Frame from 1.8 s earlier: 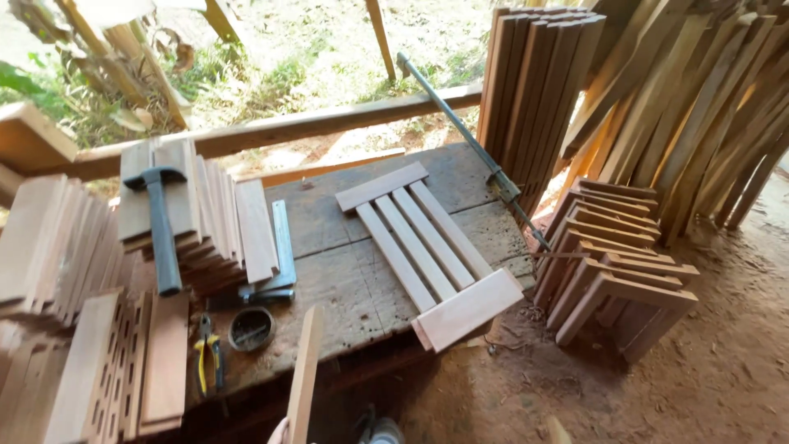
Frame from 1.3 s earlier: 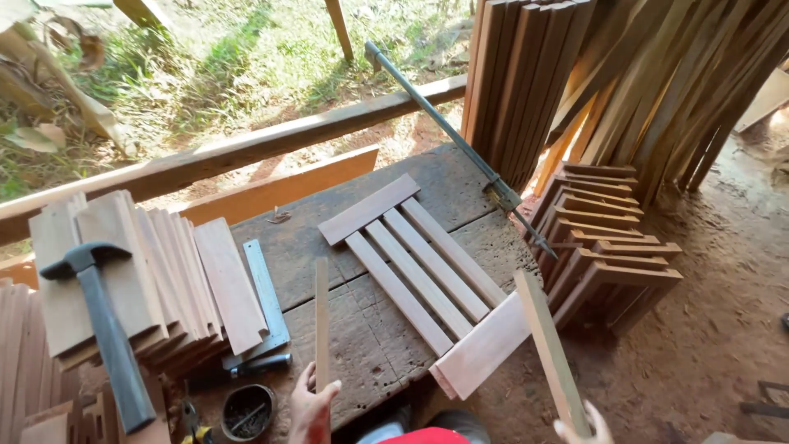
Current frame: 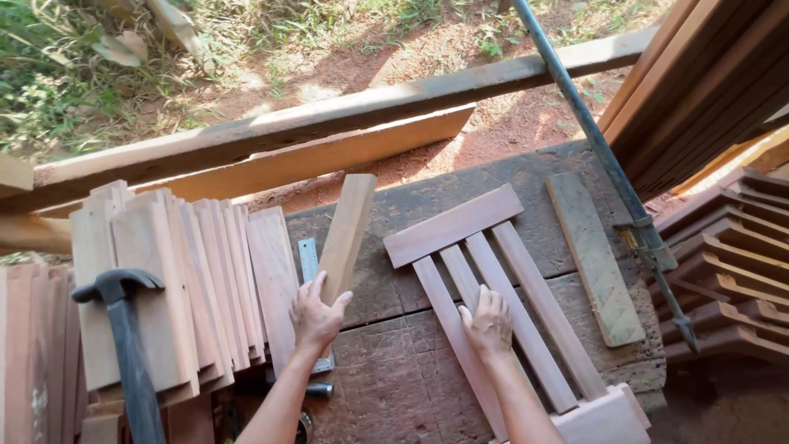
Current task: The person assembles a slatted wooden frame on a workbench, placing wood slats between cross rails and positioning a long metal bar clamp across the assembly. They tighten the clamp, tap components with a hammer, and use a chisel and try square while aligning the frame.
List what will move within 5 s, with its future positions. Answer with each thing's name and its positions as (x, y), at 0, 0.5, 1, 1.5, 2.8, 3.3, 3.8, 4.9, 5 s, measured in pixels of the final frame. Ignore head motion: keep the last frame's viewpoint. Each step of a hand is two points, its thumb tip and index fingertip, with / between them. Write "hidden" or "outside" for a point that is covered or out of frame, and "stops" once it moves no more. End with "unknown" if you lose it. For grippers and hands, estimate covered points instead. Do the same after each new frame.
weathered greenish-gray wood plank: (594, 259) (594, 259) (594, 259) (594, 259) (592, 270) (468, 313) outside outside outside
short tan wood plank: (344, 244) (370, 215) (433, 206) (410, 269) (386, 278) stops
slatted wooden frame: (505, 314) (508, 305) (507, 299) (513, 291) (517, 340) (517, 340) (474, 303) (480, 316) (481, 314)
left hand: (351, 295)/(327, 274) (356, 265)/(340, 237) (394, 262)/(390, 225) (410, 285)/(394, 253) unknown
right hand: (460, 309)/(483, 286) (468, 308)/(487, 290) (473, 305)/(493, 286) (473, 295)/(491, 276) (581, 344)/(600, 336) outside/(496, 418) (537, 375)/(553, 355) (540, 384)/(559, 372) (541, 384)/(560, 375)

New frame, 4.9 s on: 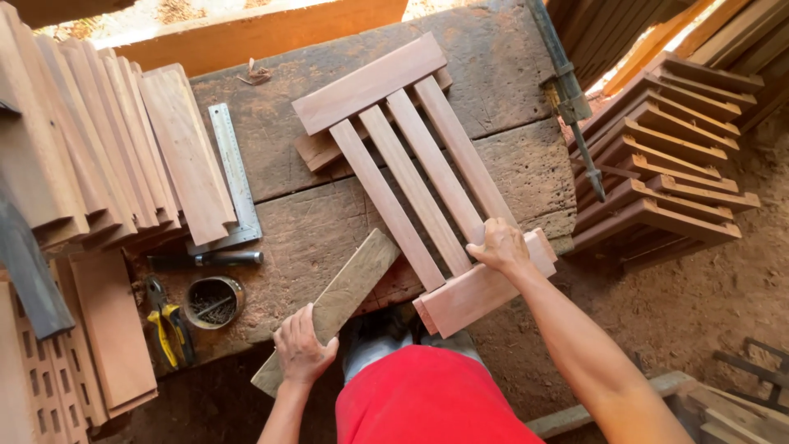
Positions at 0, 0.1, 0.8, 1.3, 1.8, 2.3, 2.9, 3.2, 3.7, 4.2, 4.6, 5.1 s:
weathered greenish-gray wood plank: (335, 306) (334, 306) (371, 290) (394, 287) (418, 293) stops
slatted wooden frame: (422, 185) (423, 184) (427, 186) (424, 180) (427, 184) (433, 181) (451, 180) (446, 183) (449, 182) (435, 175) (436, 175) (436, 182)
left hand: (333, 334)/(309, 302) (331, 334)/(308, 301) (363, 321)/(350, 284) (366, 323)/(352, 283) (416, 322)/(402, 280) (355, 263)/(336, 243) (360, 82)/(340, 70) (360, 85)/(340, 77) (358, 74)/(346, 70) (362, 74)/(345, 90) (365, 63)/(350, 87) (412, 125)/(398, 112)
right hand: (473, 243)/(491, 234) (474, 243)/(492, 236) (476, 241)/(497, 232) (467, 244)/(493, 230) (471, 245)/(494, 233) (558, 283)/(550, 287) (554, 290)/(533, 277) (547, 294)/(527, 285) (569, 311)/(548, 304) (565, 324)/(552, 327) (562, 303)/(547, 305) (578, 281)/(564, 280)

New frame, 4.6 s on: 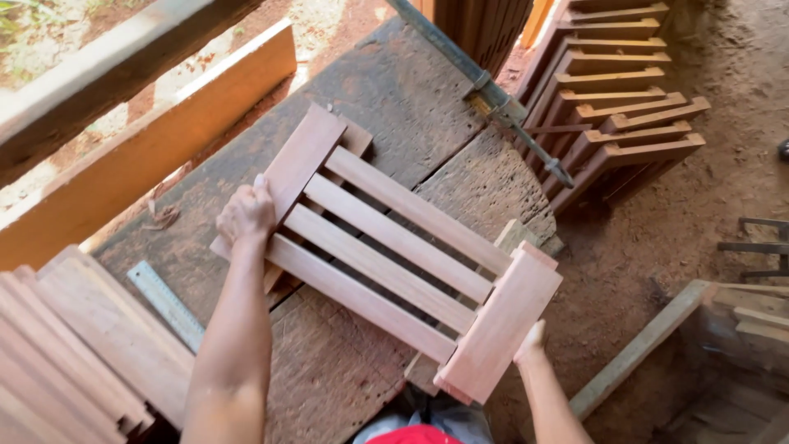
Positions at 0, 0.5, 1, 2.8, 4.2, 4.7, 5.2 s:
slatted wooden frame: (387, 252) (396, 265) stops
long metal bar clamp: (450, 52) (450, 52) (450, 52) hidden (450, 303) (433, 283) (437, 264)
left hand: (258, 175)/(256, 198) (338, 226)/(317, 217) (416, 268)/(358, 269) (396, 248)/(367, 244) (503, 342)/(502, 332) (502, 333)/(502, 328) (515, 338)/(513, 331)
right hand: (562, 305)/(548, 305) (570, 287)/(555, 285) (569, 122)/(560, 113) unknown

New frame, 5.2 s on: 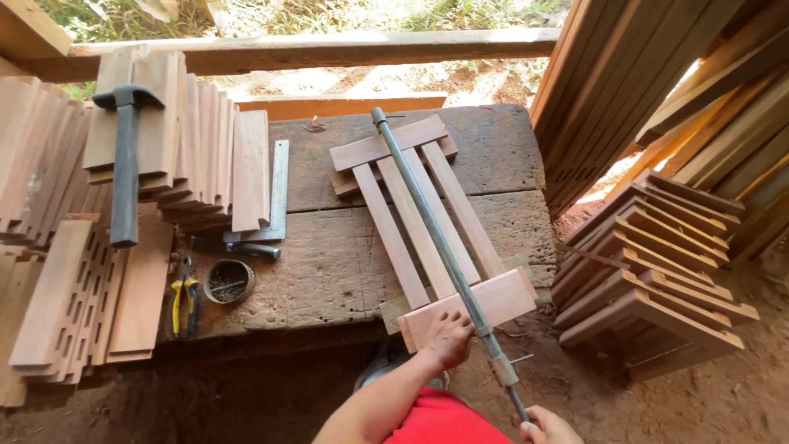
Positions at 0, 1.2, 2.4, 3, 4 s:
long metal bar clamp: (446, 257) (448, 250) (443, 271) (442, 272) (443, 264)
left hand: (472, 332)/(474, 328) (402, 334)/(398, 295) (483, 331)/(482, 345) (486, 330)/(479, 340) (487, 328)/(479, 328)
right hand: (529, 424)/(520, 421) (509, 384)/(514, 373) (516, 419)/(526, 419) (520, 420)/(520, 428) (520, 427)/(532, 423)

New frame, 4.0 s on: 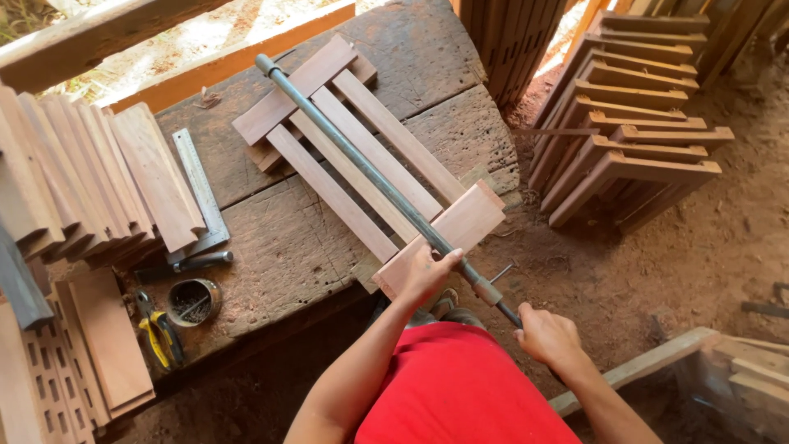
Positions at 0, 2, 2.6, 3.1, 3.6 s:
long metal bar clamp: (397, 201) (392, 201) (397, 191) (403, 184) (408, 205)
left hand: (457, 254)/(451, 255) (451, 241)/(442, 251) (378, 170)/(404, 183) (388, 161)/(407, 173) (381, 166)/(406, 182)
right hand: (517, 331)/(528, 323) (506, 337)/(513, 336) unknown

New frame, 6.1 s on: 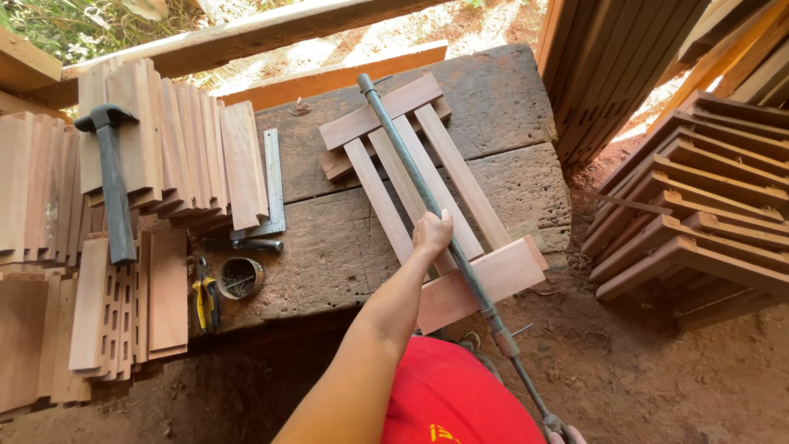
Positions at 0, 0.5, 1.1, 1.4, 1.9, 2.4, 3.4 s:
left hand: (448, 211)/(435, 223) (448, 213)/(441, 228) (447, 213)/(440, 234) (451, 212)/(442, 229) (455, 214)/(448, 230) (478, 266)/(472, 281) (481, 268)/(470, 271)

